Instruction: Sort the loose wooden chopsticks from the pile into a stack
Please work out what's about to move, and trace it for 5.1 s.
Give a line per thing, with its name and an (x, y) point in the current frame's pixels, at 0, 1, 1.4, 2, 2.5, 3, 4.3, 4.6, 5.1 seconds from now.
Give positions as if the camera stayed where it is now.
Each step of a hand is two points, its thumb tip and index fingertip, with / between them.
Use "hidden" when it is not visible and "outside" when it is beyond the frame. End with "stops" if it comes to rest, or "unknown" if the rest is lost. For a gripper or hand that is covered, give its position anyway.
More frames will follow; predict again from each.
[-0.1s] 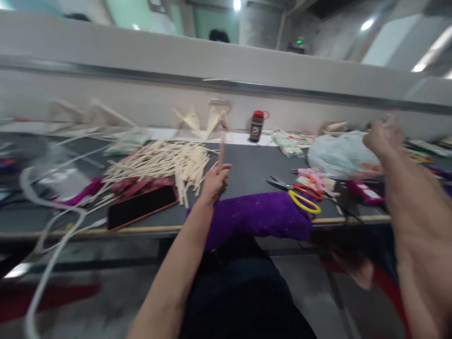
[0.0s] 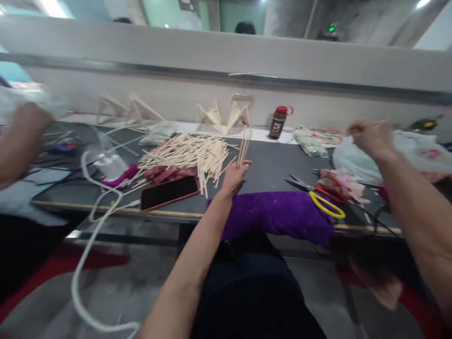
small bundle of wooden chopsticks: (245, 153) (246, 168) (246, 165) (248, 158) (246, 162) (238, 158) (231, 156) stops
right hand: (347, 132)/(346, 140) (238, 151)/(240, 162) (249, 145)/(247, 149) (245, 156)/(245, 158) (245, 157)/(247, 163) (248, 160)/(250, 166) (255, 179)/(255, 181) (251, 186)/(249, 187) (254, 179)/(252, 179)

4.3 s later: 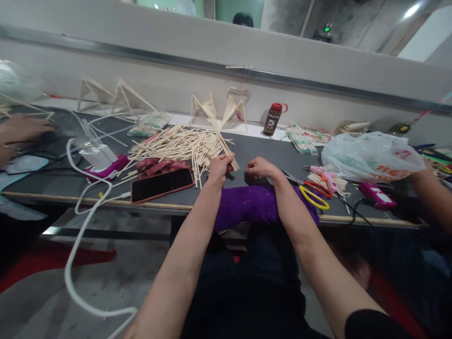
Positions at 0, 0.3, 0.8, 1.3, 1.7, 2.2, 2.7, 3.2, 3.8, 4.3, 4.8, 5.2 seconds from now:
small bundle of wooden chopsticks: (226, 149) (226, 149) (227, 148) (229, 148) (230, 147) (235, 148) (231, 148) (232, 148) stops
left hand: (236, 154)/(234, 156) (237, 155)/(235, 156) (237, 156)/(236, 157) (239, 157)/(237, 158) (241, 158)/(239, 159) (244, 160)/(241, 162) (241, 157)/(239, 159) (242, 158)/(239, 158) (242, 159)/(240, 158) stops
right hand: (249, 173)/(249, 174) (245, 179)/(243, 180) (248, 172)/(246, 173) (248, 170)/(248, 172) (251, 158)/(253, 159) (253, 157)/(255, 160) (249, 172)/(246, 172) (246, 169)/(245, 169) (260, 164)/(254, 163) (256, 166)/(253, 167) (256, 160)/(251, 160) (253, 162)/(247, 160)

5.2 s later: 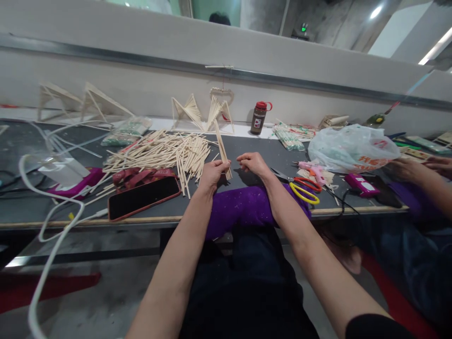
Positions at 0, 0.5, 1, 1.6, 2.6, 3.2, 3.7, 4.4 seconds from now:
small bundle of wooden chopsticks: (222, 152) (232, 156) (236, 161) (236, 162) (237, 162) (240, 161) (240, 161) (233, 155)
left hand: (233, 163)/(231, 164) (238, 168)/(235, 172) (242, 172)/(238, 176) (242, 172)/(238, 176) (242, 173)/(240, 175) (240, 170)/(241, 173) (243, 172)/(239, 174) (236, 167)/(233, 171)
right hand: (242, 163)/(236, 162) (240, 151)/(238, 153) (239, 153)/(239, 156) (238, 155)/(240, 158) (240, 153)/(241, 157) (238, 155)/(239, 156) (238, 156)/(239, 157) (243, 169)/(242, 170)

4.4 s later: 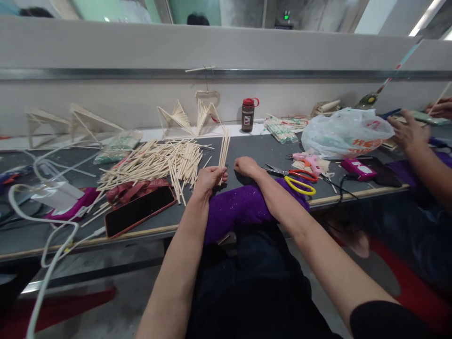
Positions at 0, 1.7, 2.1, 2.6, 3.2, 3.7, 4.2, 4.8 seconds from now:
small bundle of wooden chopsticks: (223, 157) (230, 153) (225, 154) (232, 158) (240, 157) (243, 166) stops
left hand: (228, 169)/(226, 172) (230, 167)/(228, 169) (231, 167)/(230, 171) (229, 171)/(231, 176) (229, 173)/(227, 182) (198, 168)/(193, 165) (205, 175)/(208, 175) (207, 180)/(210, 180)

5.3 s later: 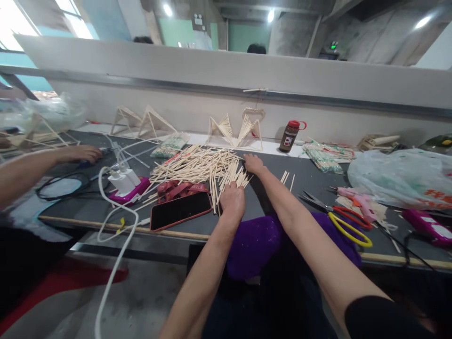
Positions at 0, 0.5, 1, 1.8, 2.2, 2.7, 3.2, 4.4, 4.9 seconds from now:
few wooden chopsticks: (239, 157) (240, 162) (249, 163) (250, 181) (247, 176) (246, 179) (255, 172) (274, 176) (275, 179)
left hand: (239, 192)/(242, 193) (239, 191)/(241, 191) (252, 173)/(249, 170) (251, 175)/(248, 178) (251, 174)/(246, 178) (248, 173)/(244, 178) (256, 178)/(255, 182) (266, 186)/(269, 192) (271, 187)/(270, 195)
right hand: (247, 162)/(245, 157) (251, 163)/(252, 168) (260, 172)/(259, 177) (253, 186)/(256, 193) (251, 192)/(256, 196) (253, 192)/(256, 194) (260, 183)/(262, 187) (282, 160)/(281, 162) (274, 165)/(276, 169)

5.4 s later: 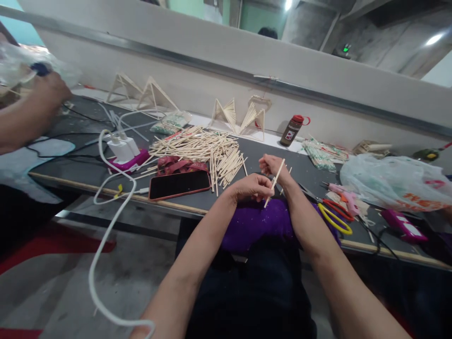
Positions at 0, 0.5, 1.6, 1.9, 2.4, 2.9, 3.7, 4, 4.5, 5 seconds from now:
few wooden chopsticks: (274, 183) (273, 180) (273, 178) (263, 156) (248, 155) (247, 162) (261, 164) stops
left hand: (275, 193)/(270, 193) (275, 192)/(269, 191) (275, 190)/(270, 190) (268, 175)/(265, 177) (252, 159)/(250, 160) (250, 160)/(248, 161) (265, 174)/(261, 175) (265, 176)/(261, 179) (257, 178)/(259, 180) (256, 178)/(259, 177)

